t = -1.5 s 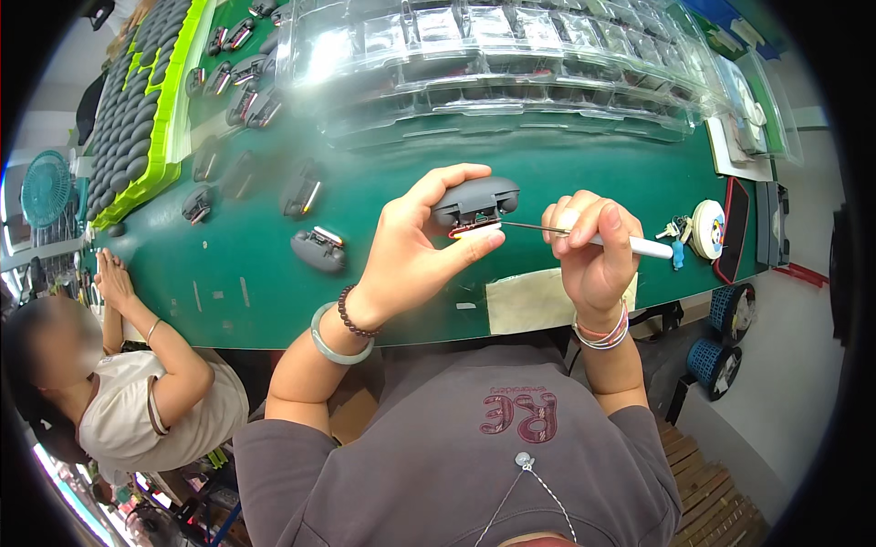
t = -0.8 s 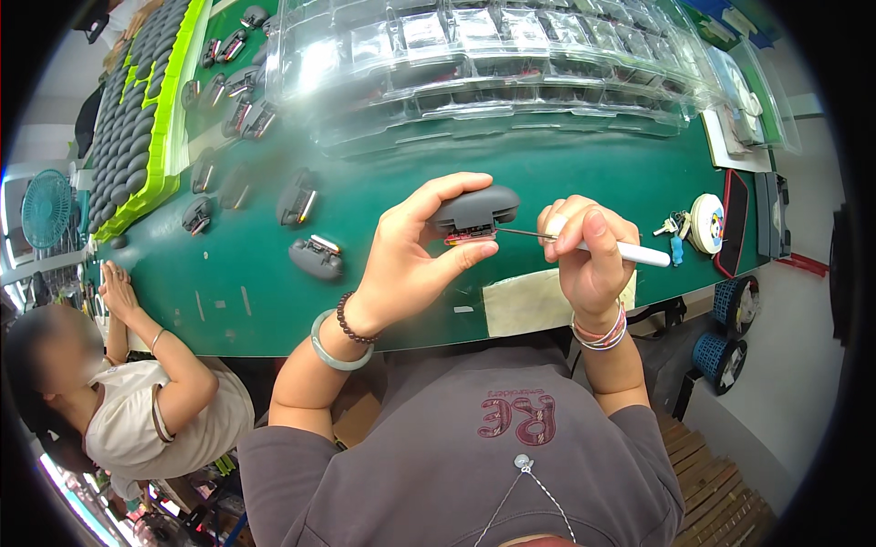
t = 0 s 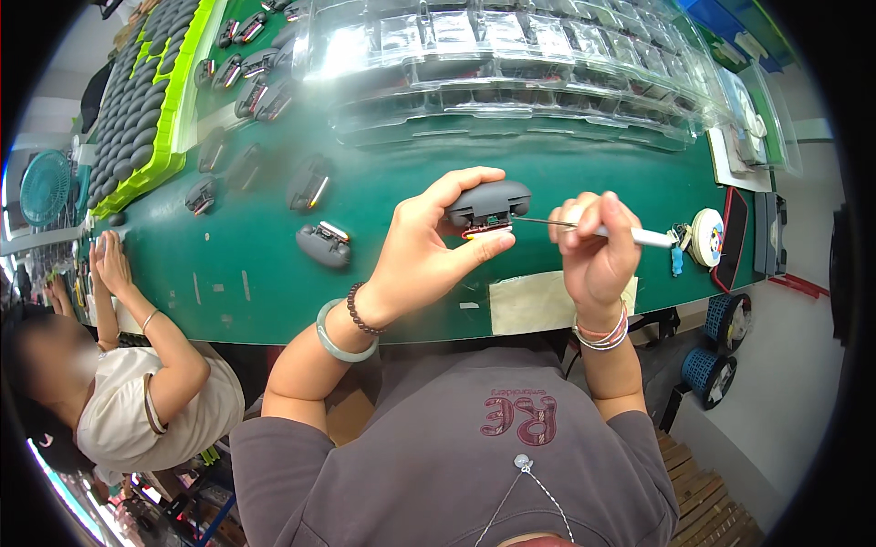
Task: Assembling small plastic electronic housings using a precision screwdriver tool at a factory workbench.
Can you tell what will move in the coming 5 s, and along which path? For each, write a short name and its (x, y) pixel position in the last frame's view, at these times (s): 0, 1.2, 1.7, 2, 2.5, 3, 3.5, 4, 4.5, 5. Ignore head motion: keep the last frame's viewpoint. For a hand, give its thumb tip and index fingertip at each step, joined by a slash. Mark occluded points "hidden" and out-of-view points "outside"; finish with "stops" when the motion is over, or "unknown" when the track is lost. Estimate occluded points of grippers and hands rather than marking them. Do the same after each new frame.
white-handled precision screwdriver: (605, 231) (603, 261) (602, 268) (606, 247) (603, 242) (607, 258) (605, 251) (600, 240) (583, 225) (600, 227)
gray oval electronic housing: (487, 206) (492, 211) (495, 214) (486, 209) (482, 194) (487, 209) (495, 215) (497, 216) (496, 216) (475, 192)
left hand: (510, 240)/(500, 178) (499, 241)/(508, 183) (495, 236)/(505, 187) (501, 232)/(496, 171) (494, 225)/(492, 162) (504, 244)/(501, 179) (506, 248)/(512, 185) (507, 250)/(512, 186) (509, 259)/(509, 184) (501, 225)/(486, 163)
right hand: (606, 190)/(582, 231) (604, 235)/(570, 259) (589, 237)/(566, 260) (610, 216)/(577, 251) (617, 210)/(582, 239) (608, 227)/(570, 254) (603, 221)/(565, 252) (610, 206)/(571, 247) (595, 187)/(579, 239) (616, 195)/(578, 228)

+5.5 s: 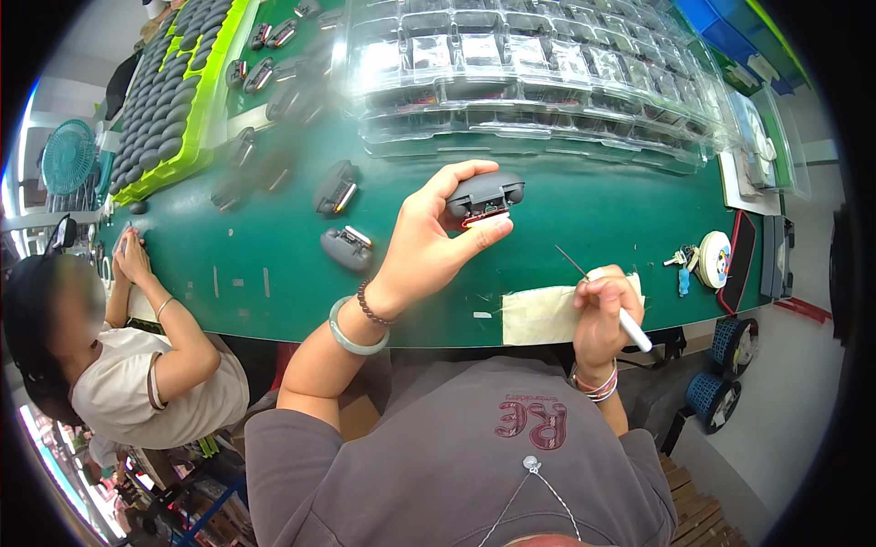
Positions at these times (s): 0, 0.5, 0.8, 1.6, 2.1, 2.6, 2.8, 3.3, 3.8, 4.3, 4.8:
white-handled precision screwdriver: (606, 301) (589, 309) (586, 307) (576, 304) (576, 304) (605, 302) (635, 290) (608, 245) (606, 254) (593, 233) (605, 246)
gray oval electronic housing: (485, 198) (290, 138) (260, 39) hidden hidden hidden hidden (300, 39) stops
gray oval electronic housing: hidden hidden hidden outside outside (500, 50) (467, 150) (494, 199) (502, 207) (511, 216) (496, 203)
left hand: (509, 226)/(495, 171) (350, 168)/(319, 107) (283, 49)/(263, 50) outside outside (501, 68)/(497, 28) (476, 179)/(473, 119) (511, 234)/(505, 170) unknown
right hand: (611, 285)/(590, 289) (591, 297)/(574, 288) (585, 293)/(567, 289) (561, 288)/(552, 285) (565, 287)/(553, 283) (596, 284)/(578, 285) (660, 272)/(612, 279) (637, 212)/(588, 240) (620, 219)/(575, 252) (611, 197)/(589, 237) (628, 218)/(587, 244)

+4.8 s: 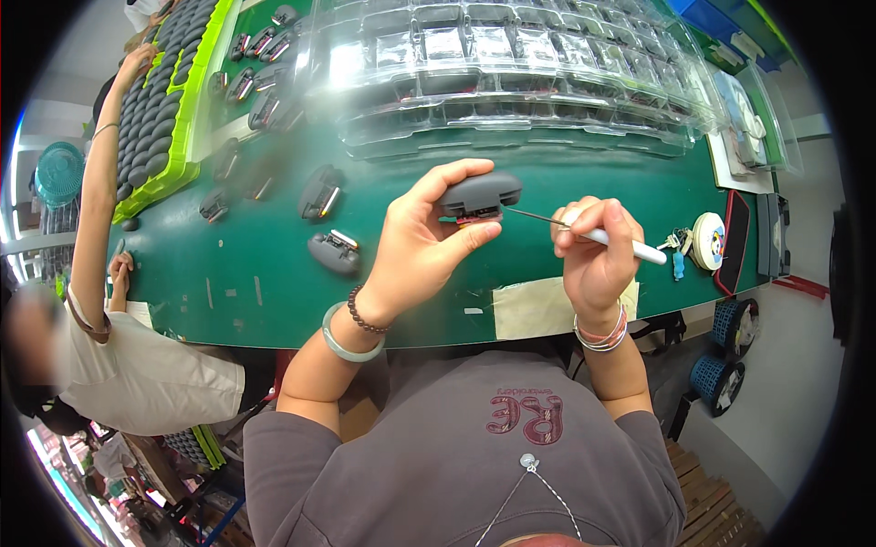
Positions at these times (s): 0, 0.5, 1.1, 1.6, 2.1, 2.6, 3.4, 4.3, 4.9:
white-handled precision screwdriver: (594, 234) (594, 237) (594, 246) (591, 237) (574, 219) (599, 290) (552, 312) (549, 310) (541, 308)
gray oval electronic housing: (479, 197) (484, 205) (491, 215) (494, 220) (492, 215) (446, 180) (449, 181) (248, 32) hidden
right hand: (616, 204)/(576, 232) (609, 199)/(572, 234) (610, 213)/(565, 247) (607, 199)/(575, 242) (580, 178)/(574, 220) (612, 278)/(579, 278) (542, 304)/(537, 291) (541, 299)/(535, 288) (527, 299)/(526, 289)

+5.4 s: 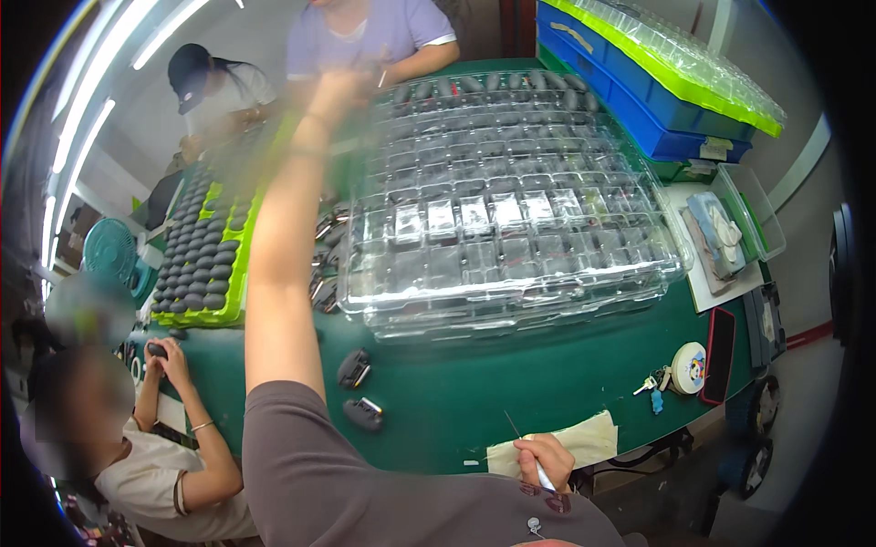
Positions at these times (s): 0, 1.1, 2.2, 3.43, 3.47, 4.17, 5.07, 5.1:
white-handled precision screwdriver: (532, 455) (557, 380) (550, 397) (552, 392) (552, 393) (547, 392) (565, 394) (567, 401)
gray oval electronic housing: hidden (460, 359) (469, 383) (466, 379) (466, 379) (472, 389) (455, 371) (455, 370)
left hand: (367, 78)/(363, 78) (457, 365)/(464, 328) (478, 403)/(483, 365) unknown
right hand: (520, 450)/(520, 443) (567, 363)/(537, 366) (544, 374)/(528, 396) (554, 367)/(535, 391) (554, 366)/(534, 391) (549, 365)/(534, 397) (578, 369)/(555, 394) (581, 377)/(558, 400)

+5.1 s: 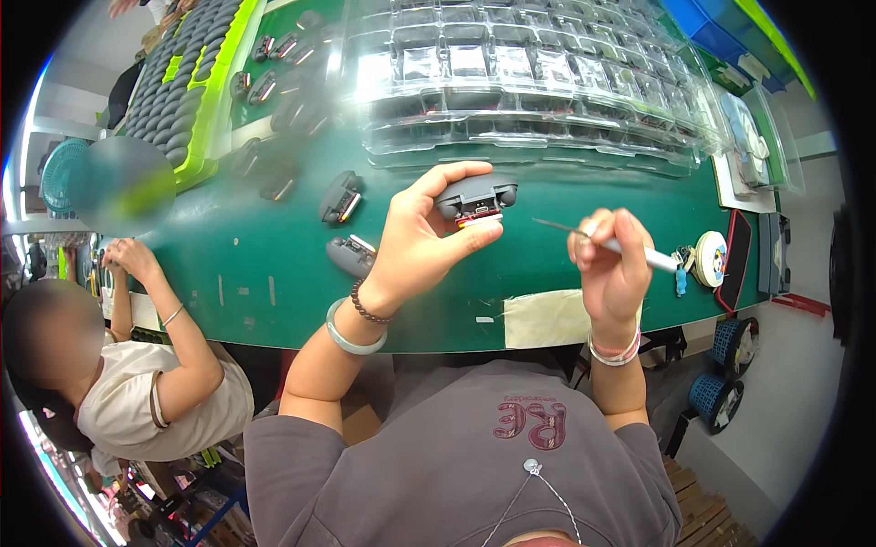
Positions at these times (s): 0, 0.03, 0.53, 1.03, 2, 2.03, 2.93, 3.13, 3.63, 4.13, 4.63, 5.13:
white-handled precision screwdriver: (610, 245) (613, 254) (576, 329) (569, 322) (565, 315) (565, 314) (614, 277) (607, 251) (591, 250) (590, 254) (582, 236) (594, 241)
gray oval electronic housing: (476, 198) (477, 197) (467, 191) (213, 212) stops
gray oval electronic housing: hidden hidden hidden hidden outside outside (437, 161) (469, 186) (480, 211) (489, 221) (493, 224) (485, 215)
left hand: (500, 230)/(490, 170) (500, 229)/(490, 170) (488, 219)/(473, 160) (225, 209)/(203, 205) outside outside (417, 172)/(432, 129) (483, 211)/(476, 155) (497, 244)/(496, 178) (502, 252)/(511, 196) (506, 264)/(510, 197) (501, 246)/(505, 188)
right hand: (627, 216)/(598, 243) (631, 226)/(601, 252) (562, 321)/(563, 311) (559, 314)/(554, 294) (543, 309)/(547, 304) (543, 309)/(546, 304) (644, 278)/(585, 241) (619, 228)/(575, 238) (603, 225)/(564, 242) (592, 227)/(560, 251) (591, 202)/(566, 237) (608, 210)/(574, 236)

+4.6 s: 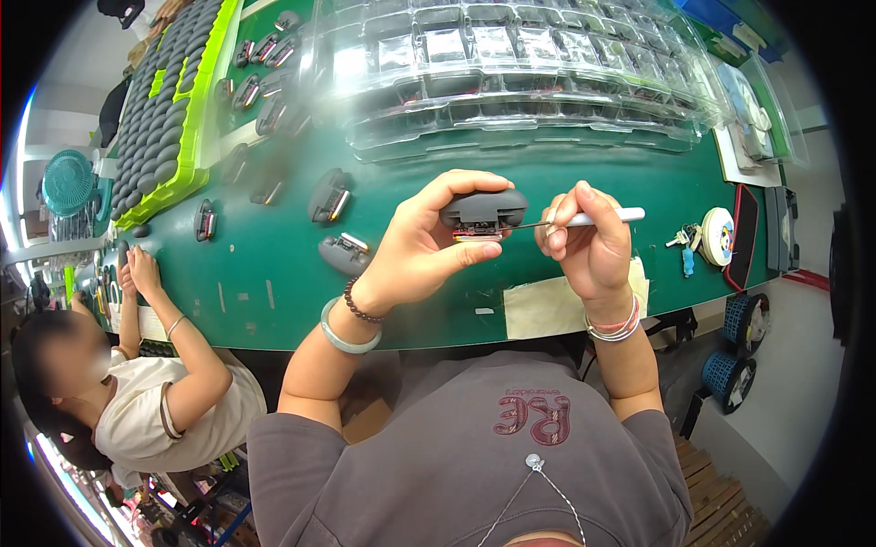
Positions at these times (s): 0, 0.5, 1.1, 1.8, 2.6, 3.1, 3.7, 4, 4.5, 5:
white-handled precision screwdriver: (580, 220) (592, 226) (585, 232) (586, 242) (581, 232) (576, 228) stops
gray oval electronic housing: (485, 213) (475, 204) (485, 215) (485, 218) (481, 215) (480, 217) (469, 201) stops
left hand: (501, 254)/(501, 184) (495, 235)/(494, 174) (497, 246)/(504, 191) (492, 248)/(508, 199) (492, 247)/(500, 192) (496, 256)/(495, 186) (490, 235)/(486, 173) stops
right hand: (588, 184)/(562, 222) (606, 191)/(572, 221) (591, 202)/(559, 235) (591, 211)/(556, 240) (593, 204)/(559, 238) (590, 196)/(561, 234) (593, 185)/(566, 215) (603, 191)/(570, 223) (599, 191)/(567, 222) (595, 197)/(564, 226)

